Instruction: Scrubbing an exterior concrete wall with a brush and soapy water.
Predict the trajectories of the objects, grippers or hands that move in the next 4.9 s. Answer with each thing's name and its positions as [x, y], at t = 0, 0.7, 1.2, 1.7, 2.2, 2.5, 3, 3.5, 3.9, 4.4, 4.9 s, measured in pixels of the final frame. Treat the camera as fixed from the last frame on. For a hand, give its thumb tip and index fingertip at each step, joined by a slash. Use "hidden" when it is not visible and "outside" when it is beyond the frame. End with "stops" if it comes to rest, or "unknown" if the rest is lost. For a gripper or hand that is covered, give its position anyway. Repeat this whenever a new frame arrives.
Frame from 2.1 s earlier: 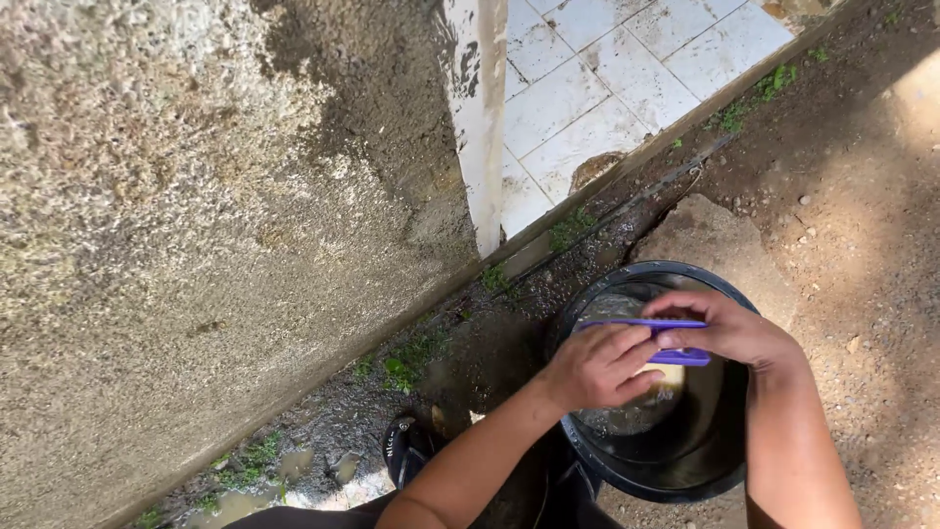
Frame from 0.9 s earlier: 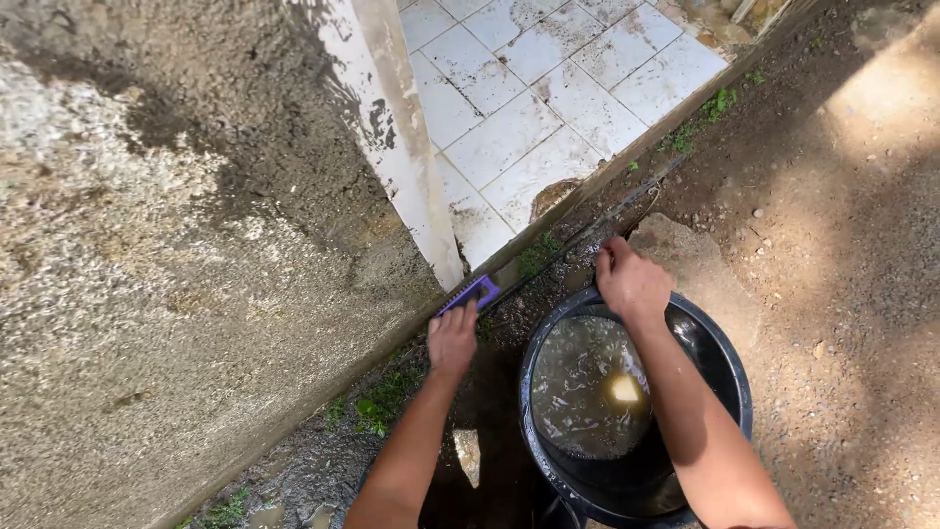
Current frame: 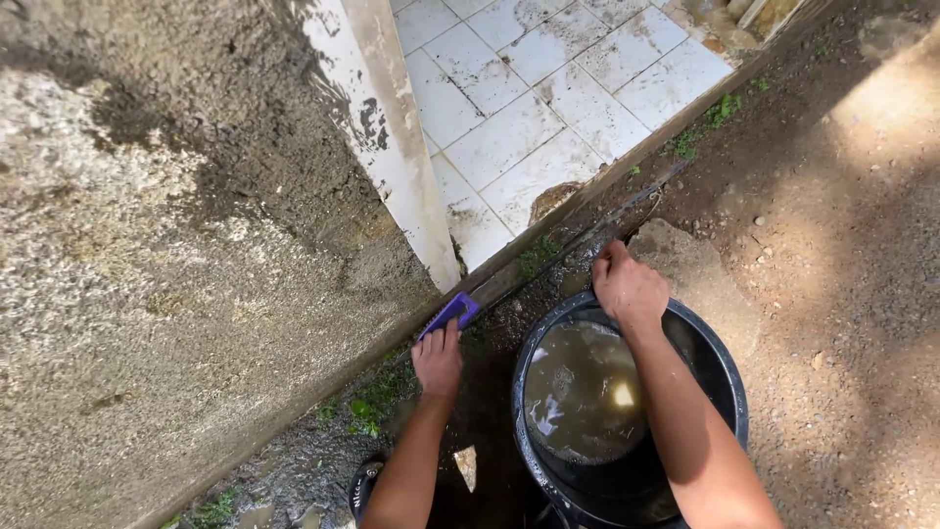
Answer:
purple scrub brush: [448, 317] [560, 224] [567, 226] [524, 289] [501, 312] [484, 328] [451, 361] [340, 376] [400, 361] [376, 386] [289, 429]
left hand: [459, 329]/[458, 313] [548, 249]/[555, 226] [558, 247]/[559, 240] [546, 317]/[531, 311] [589, 379]/[587, 369] [547, 434]/[565, 415] [439, 396]/[428, 352] [335, 404]/[338, 386] [399, 388]/[401, 371] [376, 405]/[379, 389] [289, 456]/[296, 429]
right hand: [604, 259]/[607, 259] [603, 262]/[606, 264] [611, 262]/[612, 264] [577, 356]/[577, 347] [588, 394]/[570, 355] [586, 404]/[570, 363] [477, 356]/[452, 318] [416, 359]/[383, 361] [497, 333]/[503, 307] [493, 331]/[502, 317] [498, 328]/[511, 313]

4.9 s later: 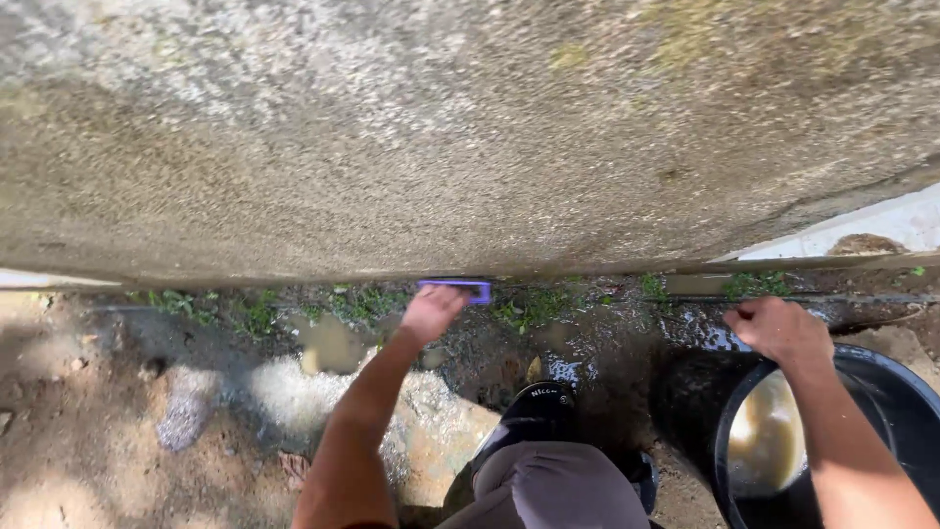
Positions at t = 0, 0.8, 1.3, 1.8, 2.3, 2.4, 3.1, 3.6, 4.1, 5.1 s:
purple scrub brush: [457, 291] [397, 314] [392, 320] [480, 297] [557, 308] [598, 317] [687, 314] [758, 312] [618, 309] [529, 292]
black plastic bucket: [831, 456] [831, 456] [831, 456] [831, 456] [831, 456] [831, 456] [831, 456] [831, 456] [831, 456] [801, 418]
left hand: [447, 312]/[463, 295] [406, 333]/[404, 318] [380, 330]/[373, 323] [431, 281]/[443, 275] [539, 300]/[558, 294] [578, 305]/[595, 292] [553, 349]/[561, 346] [611, 321]/[619, 321] [604, 313]/[614, 312] [532, 301]/[530, 287]
right hand: [725, 318]/[738, 310] [746, 307]/[749, 306] [781, 296]/[784, 322] [771, 267]/[780, 288] [600, 325]/[613, 286] [595, 335]/[610, 286] [697, 390]/[702, 369] [767, 347]/[755, 317] [625, 370]/[615, 357] [808, 306]/[826, 301]

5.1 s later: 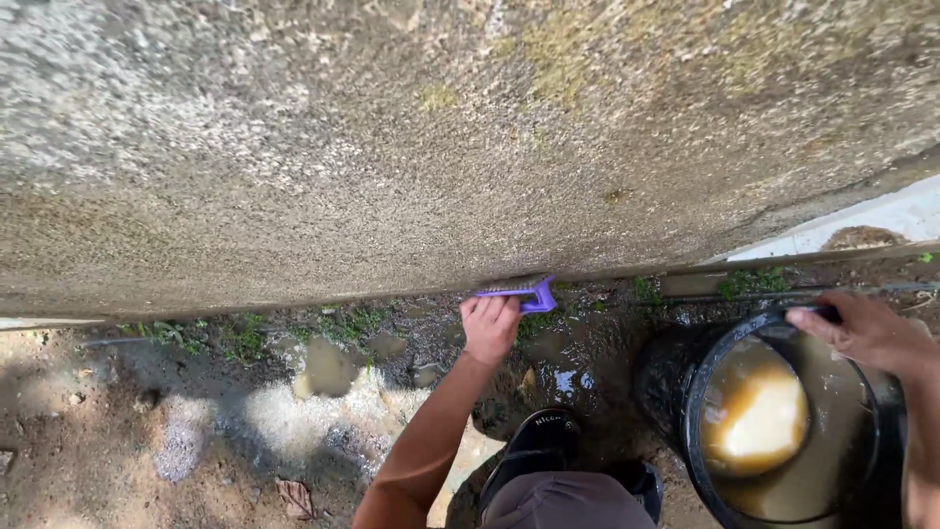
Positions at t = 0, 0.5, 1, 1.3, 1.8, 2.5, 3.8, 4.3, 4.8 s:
purple scrub brush: [517, 297] [525, 292] [522, 287] [541, 293] [552, 295] [611, 279] [798, 472] [764, 264] [728, 255]
black plastic bucket: [793, 423] [764, 393] [769, 406] [797, 435] [815, 462] [832, 468] [792, 483] [789, 484] [793, 472]
left hand: [521, 306]/[518, 291] [529, 307]/[527, 299] [515, 310]/[525, 297] [534, 316]/[544, 300] [561, 311]/[559, 298] [619, 300]/[623, 282] [782, 461]/[780, 461] [757, 286]/[766, 268] [726, 276]/[728, 266]
right hand: [802, 310]/[822, 304] [757, 333]/[789, 305] [766, 331]/[801, 306] [784, 345]/[841, 322] [876, 396]/[930, 415] [877, 397]/[898, 374] [835, 390]/[860, 371] [835, 388]/[851, 373] [835, 376]/[848, 361]

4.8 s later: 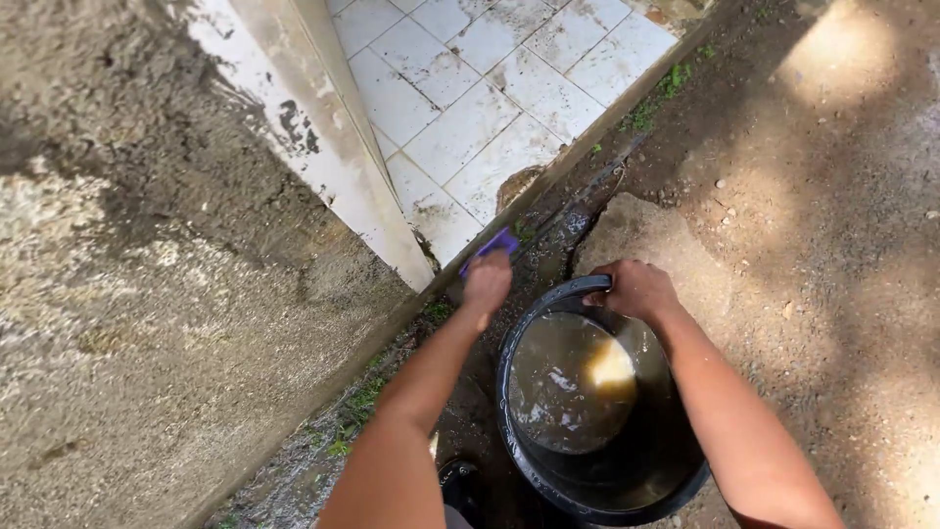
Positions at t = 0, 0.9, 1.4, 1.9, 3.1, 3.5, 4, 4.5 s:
purple scrub brush: [491, 251] [401, 345] [463, 309] [607, 373] [504, 248] [531, 221] [503, 264] [370, 363]
left hand: [500, 267]/[497, 259] [441, 344]/[441, 343] [468, 328]/[463, 320] [601, 397]/[601, 390] [514, 259]/[512, 255] [533, 246]/[528, 240] [520, 286]/[518, 286] [382, 380]/[379, 364]
right hand: [586, 304]/[588, 286] [582, 311]/[588, 254] [584, 312]/[586, 260] [587, 315]/[589, 279] [581, 312]/[581, 278] [584, 316]/[583, 280] [589, 313]/[592, 282] [586, 311]/[597, 293]

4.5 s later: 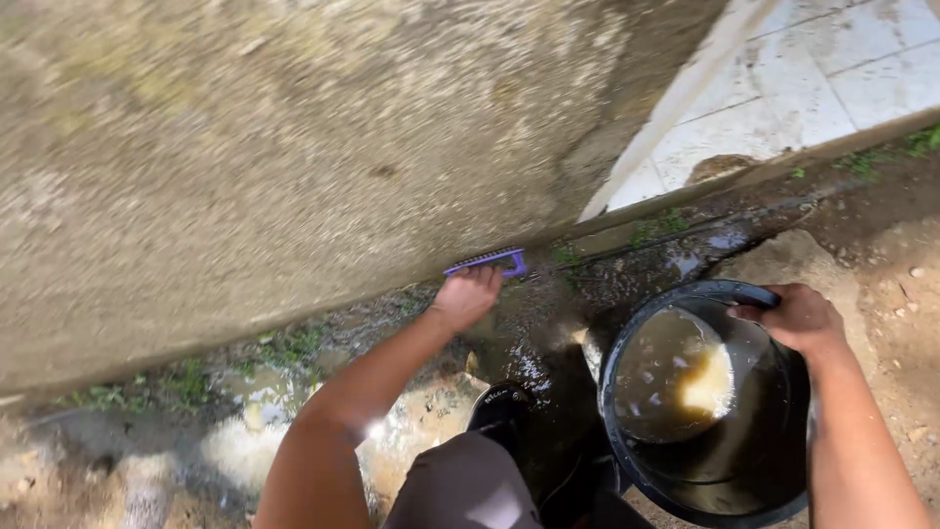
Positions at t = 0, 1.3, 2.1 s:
purple scrub brush: [488, 264] [639, 398] [504, 343]
black plastic bucket: [712, 403] [698, 424] [698, 424]
left hand: [492, 284]/[495, 269] [505, 410]/[507, 389] [491, 355]/[489, 347]
right hand: [723, 311]/[741, 298] [638, 410]/[644, 393] [549, 348]/[537, 322]

